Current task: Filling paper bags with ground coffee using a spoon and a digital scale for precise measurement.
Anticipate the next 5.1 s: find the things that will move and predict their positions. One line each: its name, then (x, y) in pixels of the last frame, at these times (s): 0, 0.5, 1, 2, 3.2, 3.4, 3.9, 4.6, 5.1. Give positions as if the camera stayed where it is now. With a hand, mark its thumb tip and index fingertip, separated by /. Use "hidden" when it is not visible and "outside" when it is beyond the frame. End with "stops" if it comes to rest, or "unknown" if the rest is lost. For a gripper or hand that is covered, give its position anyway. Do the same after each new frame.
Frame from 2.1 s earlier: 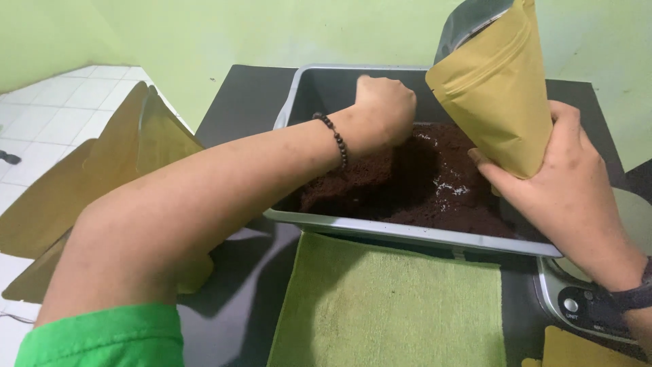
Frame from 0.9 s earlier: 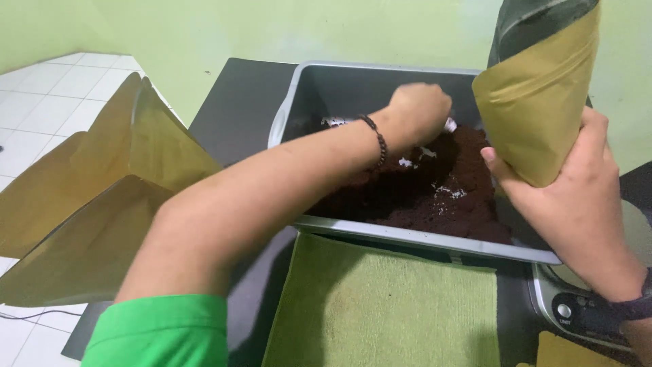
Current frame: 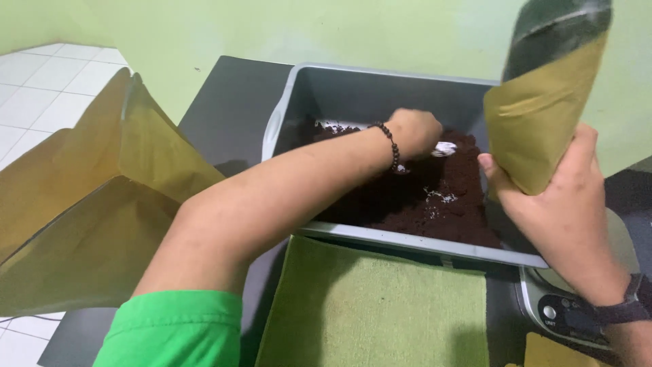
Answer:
open foil-lined kraft paper pouch: (543, 100) (533, 101) (528, 99) (531, 103) (476, 113) (457, 123) (488, 125) (503, 115) (486, 114)
metal spoon: (439, 148) (427, 169) hidden hidden (394, 107) (338, 37) (443, 60) (400, 158) (379, 136)
left hand: (427, 140)/(423, 142) (431, 153)/(426, 150) (432, 129)/(430, 130) (383, 121)/(368, 119) (396, 83)/(376, 95) (356, 42)/(345, 44) (427, 42)/(406, 52) (383, 153)/(400, 157) (381, 114)/(363, 125)
right hand: (485, 164)/(558, 130) (483, 163)/(553, 128) (480, 165)/(551, 129) (483, 167)/(552, 129) (473, 182)/(521, 122) (472, 193)/(501, 130) (457, 187)/(500, 131) (465, 175)/(521, 132) (459, 184)/(515, 124)

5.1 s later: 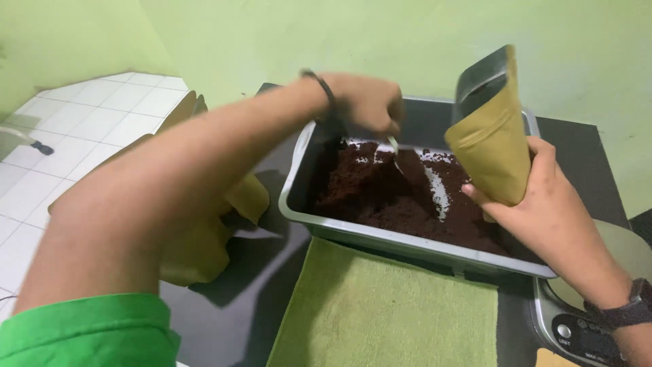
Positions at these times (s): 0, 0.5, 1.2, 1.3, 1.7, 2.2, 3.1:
open foil-lined kraft paper pouch: (492, 133) (464, 148) (499, 135) (498, 135) (494, 137) (464, 153) (524, 126)
metal spoon: (396, 150) (394, 70) (373, 116) (381, 153) (412, 209) (353, 93) (353, 86)
left hand: (399, 131)/(383, 141) (398, 54)/(386, 68) (353, 112)/(353, 115) (367, 145)/(365, 150) (401, 193)/(410, 208) (339, 69)/(329, 87) (328, 81)/(326, 100)
right hand: (466, 194)/(522, 142) (462, 211)/(500, 156) (469, 193)/(524, 150) (468, 194)/(523, 150) (468, 194)/(525, 150) (465, 213)/(500, 156) (468, 194)/(525, 145)

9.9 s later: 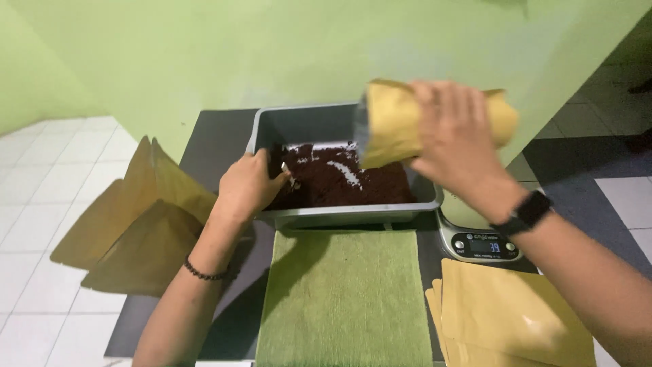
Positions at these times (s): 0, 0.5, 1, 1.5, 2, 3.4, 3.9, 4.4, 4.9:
open foil-lined kraft paper pouch: (433, 122) (380, 115) (382, 118) (394, 103) (384, 112) (378, 117) (380, 117) (371, 127) (371, 134)
metal spoon: (288, 174) (288, 174) (289, 171) (303, 155) (326, 187) (297, 141) (339, 181) (288, 93) (346, 78)
left hand: (289, 176)/(265, 169) (283, 180)/(265, 174) (291, 180)/(278, 169) (290, 153)/(287, 148) (315, 180)/(319, 187) (283, 147)/(281, 136) (327, 175)/(335, 176) (262, 74)/(271, 91) (314, 77)/(334, 61)
right hand: (415, 152)/(415, 85) (373, 125)/(346, 93) (376, 141)/(368, 92) (368, 115)/(405, 79) (359, 127)/(398, 88) (352, 133)/(389, 93) (355, 132)/(392, 92) (349, 145)/(378, 101) (348, 146)/(378, 107)

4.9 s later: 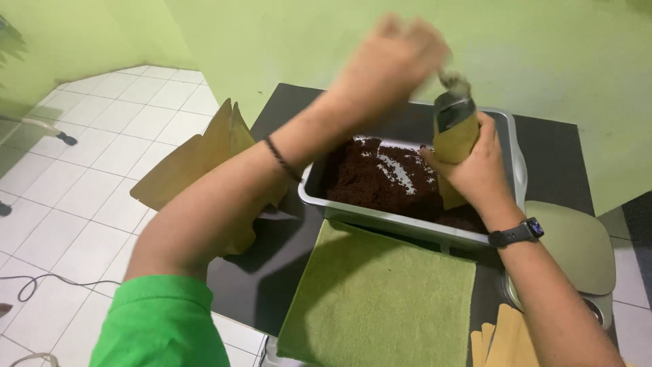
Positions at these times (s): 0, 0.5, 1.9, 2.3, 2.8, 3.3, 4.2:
open foil-lined kraft paper pouch: (454, 146) (461, 136) (464, 135) (470, 131) (464, 132) (460, 142) outside
metal spoon: (446, 79) (363, 169) (380, 93) (388, 194) (381, 121) (479, 94) (342, 182)
left hand: (409, 70)/(437, 57) (353, 173)/(356, 166) (359, 88)/(360, 88) (373, 187)/(378, 192) (365, 101)/(361, 114) (458, 101)/(453, 96) (345, 170)/(330, 175)
right hand: (424, 153)/(471, 117) (428, 143)/(481, 109) (431, 145)/(482, 110) (433, 140)/(492, 104) (431, 144)/(481, 108) (426, 151)/(475, 110) (630, 151)/outside

